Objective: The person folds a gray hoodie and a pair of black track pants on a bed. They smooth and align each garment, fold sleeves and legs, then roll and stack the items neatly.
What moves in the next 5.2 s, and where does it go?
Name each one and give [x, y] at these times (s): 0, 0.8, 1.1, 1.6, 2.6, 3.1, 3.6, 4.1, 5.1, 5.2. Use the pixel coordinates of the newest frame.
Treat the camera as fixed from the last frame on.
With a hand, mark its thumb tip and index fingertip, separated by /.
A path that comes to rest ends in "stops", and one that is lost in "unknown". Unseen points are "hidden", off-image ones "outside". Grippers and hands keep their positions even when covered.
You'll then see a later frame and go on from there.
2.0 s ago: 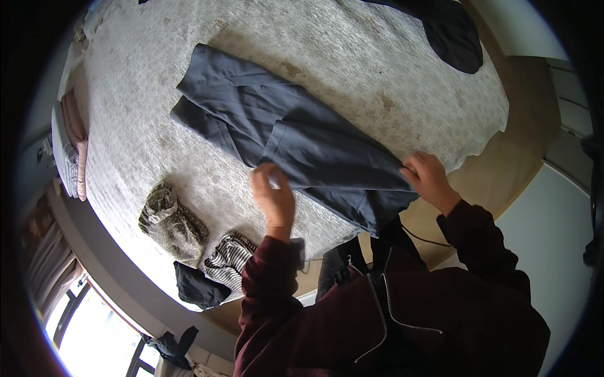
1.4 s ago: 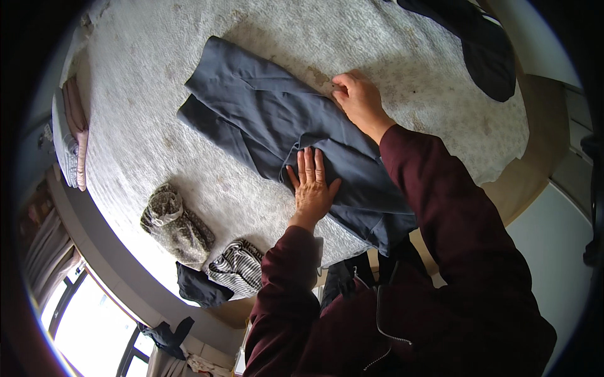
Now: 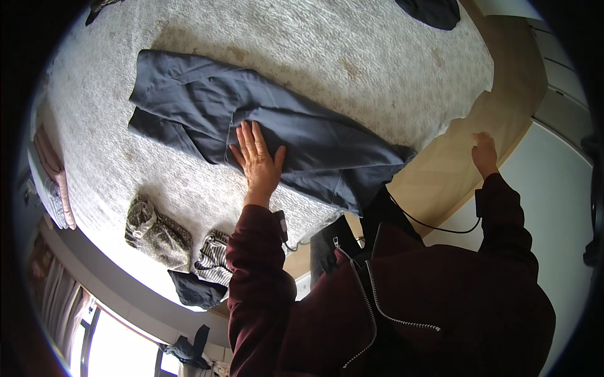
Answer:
gray hoodie with yellow drawstrings: [269, 132] [275, 123] [280, 126] [290, 134] [284, 127] [279, 125] [274, 133] [276, 142] [275, 153] [278, 148]
left hand: [282, 147]/[253, 123] [356, 193]/[354, 164] [352, 180]/[349, 151] [357, 218]/[359, 205] [344, 209]/[339, 191] [291, 172]/[274, 168] [285, 193]/[278, 192] [299, 195]/[291, 191] [266, 189]/[265, 193] [258, 183]/[259, 182]
right hand: [469, 137]/[472, 134] [406, 176]/[403, 166] [417, 182]/[415, 175] [424, 242]/[421, 229] [397, 148]/[395, 134] [325, 151]/[330, 135] [321, 142]/[322, 128] [384, 142]/[366, 138] [320, 117]/[325, 109] [328, 107]/[327, 94]

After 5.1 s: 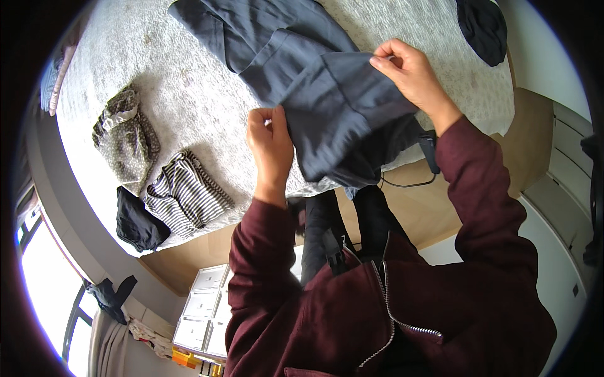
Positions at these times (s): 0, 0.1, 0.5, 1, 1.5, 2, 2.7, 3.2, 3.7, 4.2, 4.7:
gray hoodie with yellow drawstrings: [307, 77] [308, 80] [307, 80] [307, 80] [299, 69] [321, 121] [285, 58] [285, 59] [243, 47] [293, 62] [300, 56]
left hand: [278, 109]/[274, 115] [270, 105]/[269, 106] [308, 132]/[298, 109] [318, 174]/[330, 149] [321, 158]/[335, 134] [336, 220]/[349, 199] [278, 112]/[283, 116] [251, 125]/[256, 129] [242, 125]/[245, 126] [258, 93]/[253, 96] [275, 86]/[271, 82]
right hand: [370, 61]/[376, 59] [375, 64]/[378, 54] [381, 100]/[371, 87] [418, 119]/[399, 105] [400, 120]/[387, 118] [434, 187]/[417, 183] [343, 60]/[361, 57] [355, 57]/[361, 57] [292, 56]/[286, 58] [356, 42]/[364, 37] [333, 47]/[331, 39]

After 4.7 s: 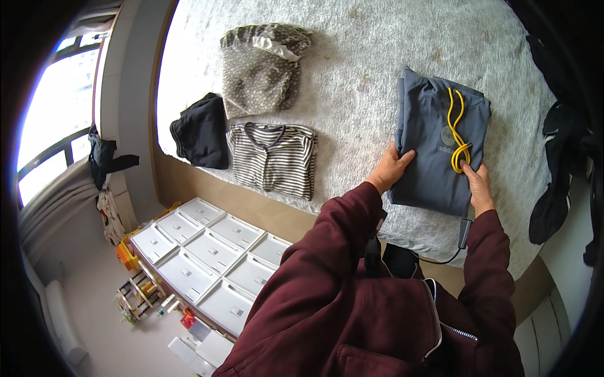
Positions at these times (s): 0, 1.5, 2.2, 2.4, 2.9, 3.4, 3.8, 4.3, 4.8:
gray hoodie with yellow drawstrings: [440, 143] [432, 206] [359, 146] [351, 131] [353, 124] [350, 81] stops
black track pants with white stripes: [563, 151] [563, 151] [563, 151] [563, 151] [563, 151] [563, 151] [563, 151] [563, 151] [554, 210]
left hand: [413, 152]/[410, 143] [403, 211]/[393, 200] [319, 163]/[313, 154] [309, 145]/[301, 138] [311, 139]/[307, 128] [304, 93]/[295, 80] [308, 144]/[302, 128] [353, 180]/[351, 175] [434, 211]/[430, 205]
right hand: [464, 162]/[465, 151] [451, 229]/[460, 214] [397, 165]/[405, 141] [389, 147]/[398, 124] [389, 142]/[397, 122] [387, 94]/[396, 86] [412, 172]/[419, 166] [523, 204]/[534, 201] [498, 219]/[501, 222]

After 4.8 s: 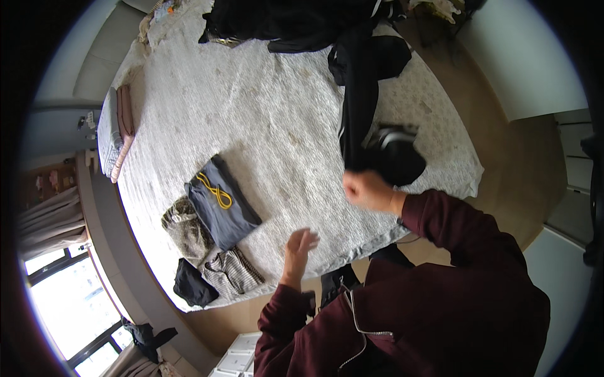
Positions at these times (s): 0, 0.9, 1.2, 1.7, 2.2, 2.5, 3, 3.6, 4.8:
black track pants with white stripes: [363, 127] [335, 164] [329, 189] [406, 236] [453, 221] [484, 201] [479, 211] [500, 231] [475, 241]
small black garment with white label: [382, 55] [382, 55] [382, 55] [382, 55] [382, 55] [382, 55] [382, 55] [382, 55] [378, 112]
left hand: [305, 233]/[309, 229] [298, 271]/[300, 256] [243, 281]/[244, 278] [271, 250]/[271, 246] [240, 247]/[238, 248] [282, 257]/[276, 254] [322, 262]/[318, 261] [353, 249]/[349, 248] [350, 146]/[345, 138]
right hand: [347, 190]/[350, 188] [392, 146]/[402, 130] [428, 199]/[435, 197] [493, 260]/[493, 261] unknown

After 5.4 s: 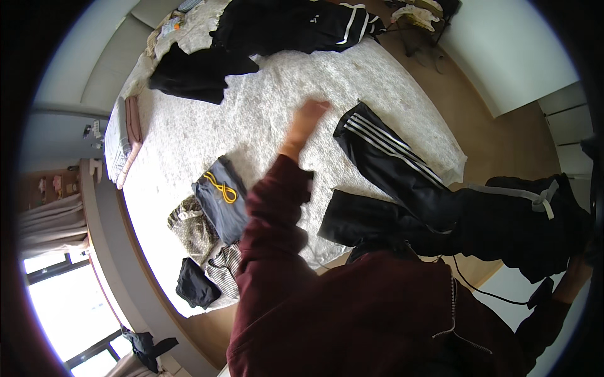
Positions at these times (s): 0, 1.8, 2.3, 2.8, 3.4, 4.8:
black track pants with white stripes: [453, 217] [542, 339] [524, 343] [510, 370] [523, 336] [523, 320]

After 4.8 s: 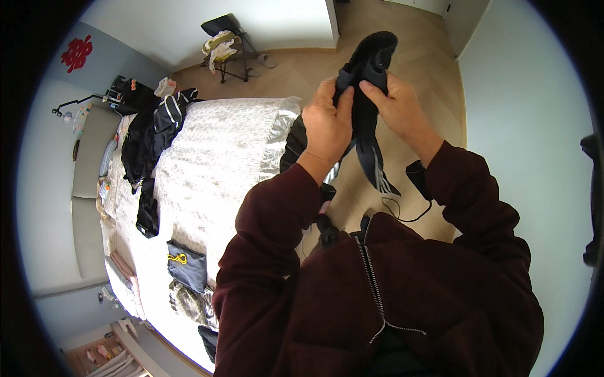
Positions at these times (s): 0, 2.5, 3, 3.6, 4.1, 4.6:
black track pants with white stripes: [363, 104] [252, 171] [165, 159] [140, 167] [234, 182] [240, 184]
left hand: [346, 89]/[339, 84] [215, 203]/[223, 204] [133, 183]/[135, 179] [151, 217]/[143, 211] [271, 217]/[272, 215] [242, 213]/[245, 216]

